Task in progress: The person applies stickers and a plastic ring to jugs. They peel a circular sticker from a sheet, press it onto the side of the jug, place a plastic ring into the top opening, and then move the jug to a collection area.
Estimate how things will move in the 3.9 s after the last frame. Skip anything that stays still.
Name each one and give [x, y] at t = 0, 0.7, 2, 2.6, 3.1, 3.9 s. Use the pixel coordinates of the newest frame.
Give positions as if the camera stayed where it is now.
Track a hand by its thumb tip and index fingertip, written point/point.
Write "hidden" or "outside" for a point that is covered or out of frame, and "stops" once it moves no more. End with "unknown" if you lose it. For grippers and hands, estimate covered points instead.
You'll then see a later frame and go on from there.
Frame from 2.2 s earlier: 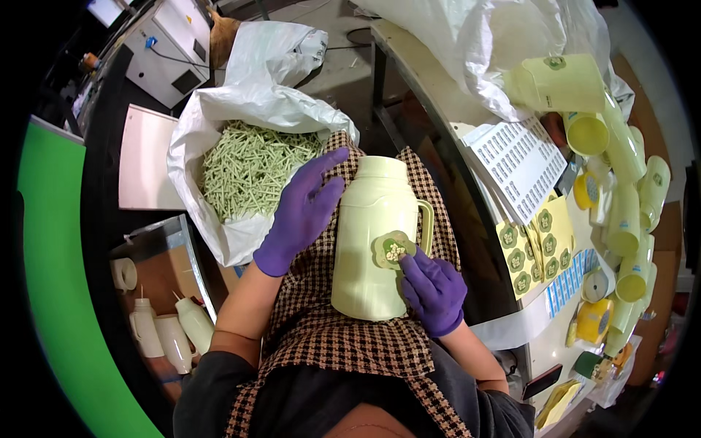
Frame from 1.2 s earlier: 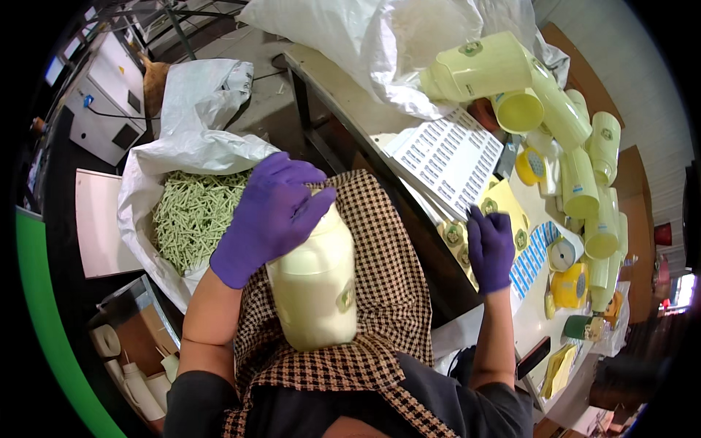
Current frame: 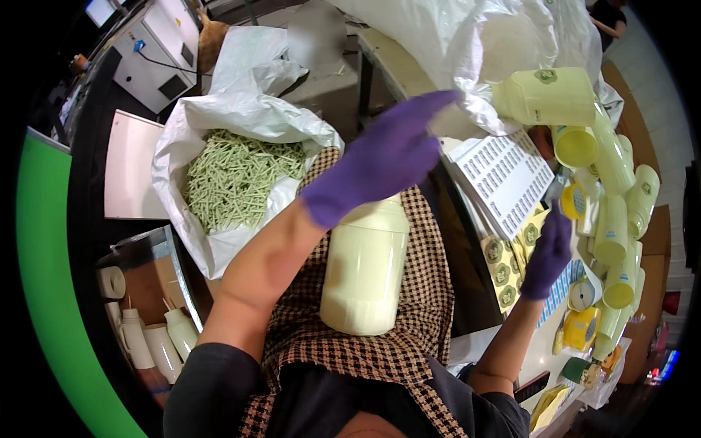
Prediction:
pale green plastic jug: [365, 263] [359, 260] hidden hidden hidden [601, 82]
pale green plastic jug: [182, 332] [182, 332] [184, 342] [174, 285] [151, 278] [242, 230]
left hand: [432, 142]/[449, 92] [366, 242]/[354, 186] [203, 314]/[204, 311] [200, 317]/[196, 311] [256, 289]/[191, 249] [315, 257]/[310, 222]
right hand: [549, 219]/[553, 200] [397, 262]/[384, 244] unknown

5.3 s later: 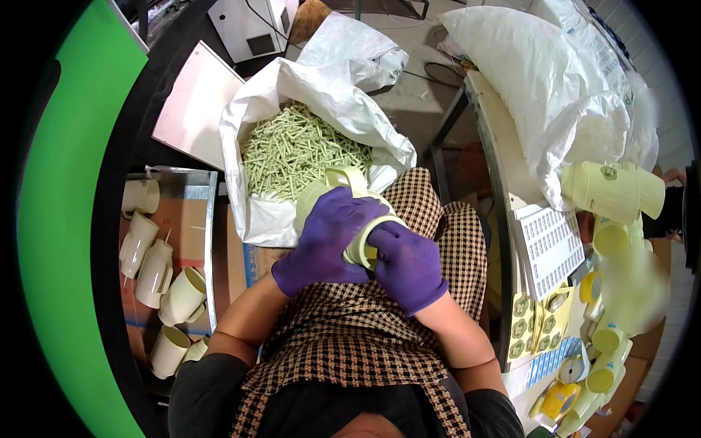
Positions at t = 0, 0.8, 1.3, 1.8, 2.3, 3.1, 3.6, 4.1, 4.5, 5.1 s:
pale green plastic jug: [342, 217] [423, 232] [407, 244] [415, 257] [417, 264] [433, 284] [424, 285] stops
small blue and white label: hidden hidden [527, 360] [507, 316] [463, 236] hidden hidden hidden hidden hidden
left hand: [371, 262]/[384, 207] [381, 313]/[395, 308] [376, 324]/[392, 330] [383, 316]/[402, 338] [385, 306]/[402, 332] [433, 202]/[442, 209] [539, 291]/[570, 299] [540, 291]/[555, 296] [542, 296]/[557, 303] [519, 333]/[525, 332]
right hand: [378, 251]/[368, 242] [505, 351]/[518, 344] [522, 365]/[529, 363] [535, 355]/[539, 354] [468, 231]/[472, 235] [561, 295]/[577, 298] [557, 332]/[570, 320] [534, 325]/[543, 320] [537, 318]/[549, 305] [547, 313]/[544, 304]

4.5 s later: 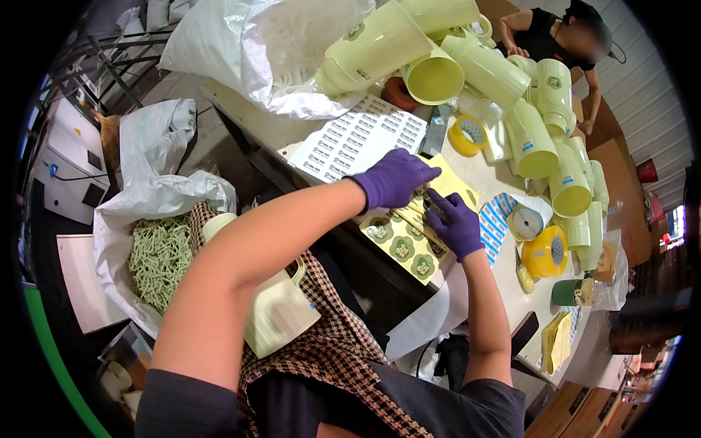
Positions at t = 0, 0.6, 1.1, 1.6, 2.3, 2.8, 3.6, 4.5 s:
pale green plastic jug: [272, 298] [272, 298] [272, 298] [272, 298] [249, 293] [251, 291] [240, 299] [250, 296]
green flower-shaped sticker: [432, 201] [435, 201] [405, 178] [251, 293] [254, 304] [243, 304] [244, 322] hidden
left hand: [406, 195]/[432, 185] [425, 242]/[431, 235] [370, 222]/[388, 193] [183, 281]/[176, 257] [186, 291]/[174, 266] [220, 323]/[216, 300] [184, 245]/[192, 224] [334, 175]/[366, 155]
right hand: [429, 214]/[429, 193] [435, 201]/[427, 194] [429, 217]/[419, 189] [287, 292]/[264, 292] [282, 286]/[259, 297] [290, 286]/[262, 295] [284, 314]/[273, 294] [381, 210]/[377, 202]

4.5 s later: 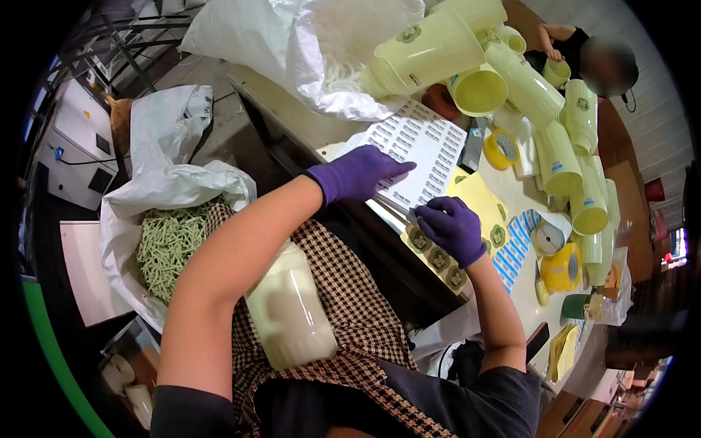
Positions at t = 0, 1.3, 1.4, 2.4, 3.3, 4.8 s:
pale green plastic jug: [183, 419] [183, 419] [183, 419] [183, 419] [194, 423] [217, 331]
small printed text label: [415, 210] [387, 222] [368, 243] [284, 290] hidden hidden
left hand: [379, 181]/[412, 164] [357, 144]/[383, 112] [347, 136]/[370, 98] [273, 293]/[243, 237] [188, 379]/[180, 375] [214, 328]/[190, 305]
right hand: [423, 221]/[421, 213] [405, 242]/[381, 227] [387, 256]/[358, 244] [385, 247]/[356, 230] [433, 144]/[412, 131] unknown

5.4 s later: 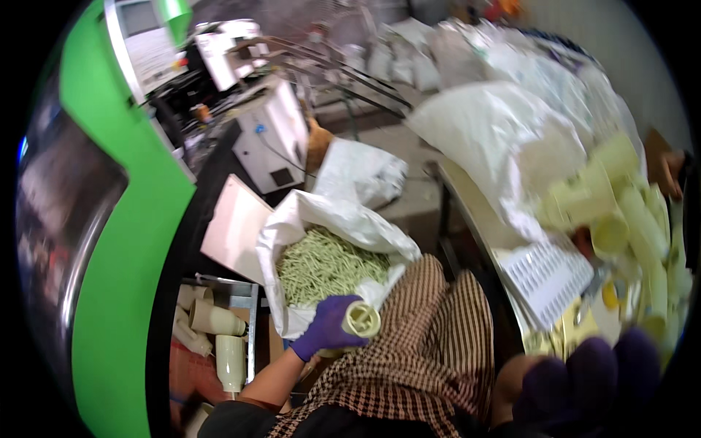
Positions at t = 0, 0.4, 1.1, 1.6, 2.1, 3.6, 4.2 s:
pale green plastic jug: [353, 324] [352, 314] [356, 293] [364, 306] [338, 263] [363, 296] [369, 297]
left hand: [372, 339]/[368, 299] [377, 327]/[363, 291] [379, 315]/[357, 279] [383, 316]/[369, 289] [346, 282]/[332, 271] [382, 316]/[346, 265] [393, 322]/[384, 285]
right hand: [546, 418]/[574, 359] [262, 332]/[223, 261] [372, 338]/[371, 303] [373, 337]/[372, 321] [542, 196]/[545, 193] [385, 312]/[380, 298] [378, 321]/[376, 314]

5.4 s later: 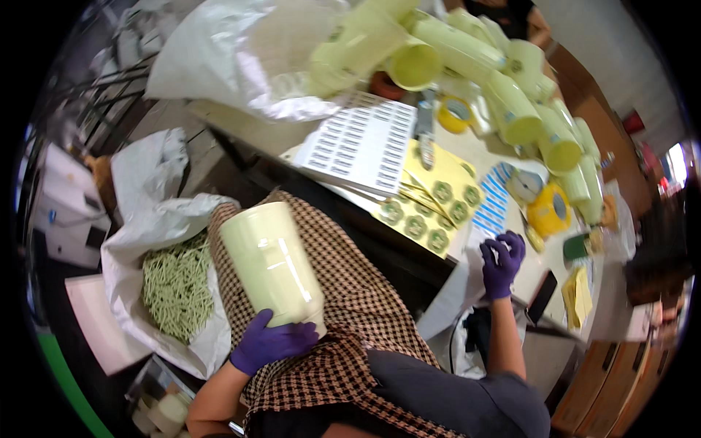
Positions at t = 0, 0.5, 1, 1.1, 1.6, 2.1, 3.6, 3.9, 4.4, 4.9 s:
pale green plastic jug: [274, 268] [300, 269] [244, 276] [217, 294] [276, 287] [285, 294] [287, 293] [178, 297] [184, 257] [271, 287]
green flower-shaped sticker: hidden hidden hidden hidden hidden [449, 184] [293, 323] [188, 294] hidden hidden
left hand: [277, 317]/[298, 316] [286, 308]/[326, 320] [207, 332]/[207, 285] [129, 315]/[142, 260] [234, 225]/[236, 211] [421, 186]/[448, 163] [234, 285]/[237, 234] [159, 347]/[139, 329] [190, 337]/[175, 339] [190, 230]/[190, 235]
right hand: [480, 244]/[486, 241] [274, 219]/[278, 218] [363, 201]/[377, 179] [425, 195]/[438, 180] [450, 184]/[454, 179] [446, 190]/[448, 181] [318, 266]/[312, 225] [319, 168]/[311, 151] [268, 245]/[250, 227] [302, 281]/[283, 256]

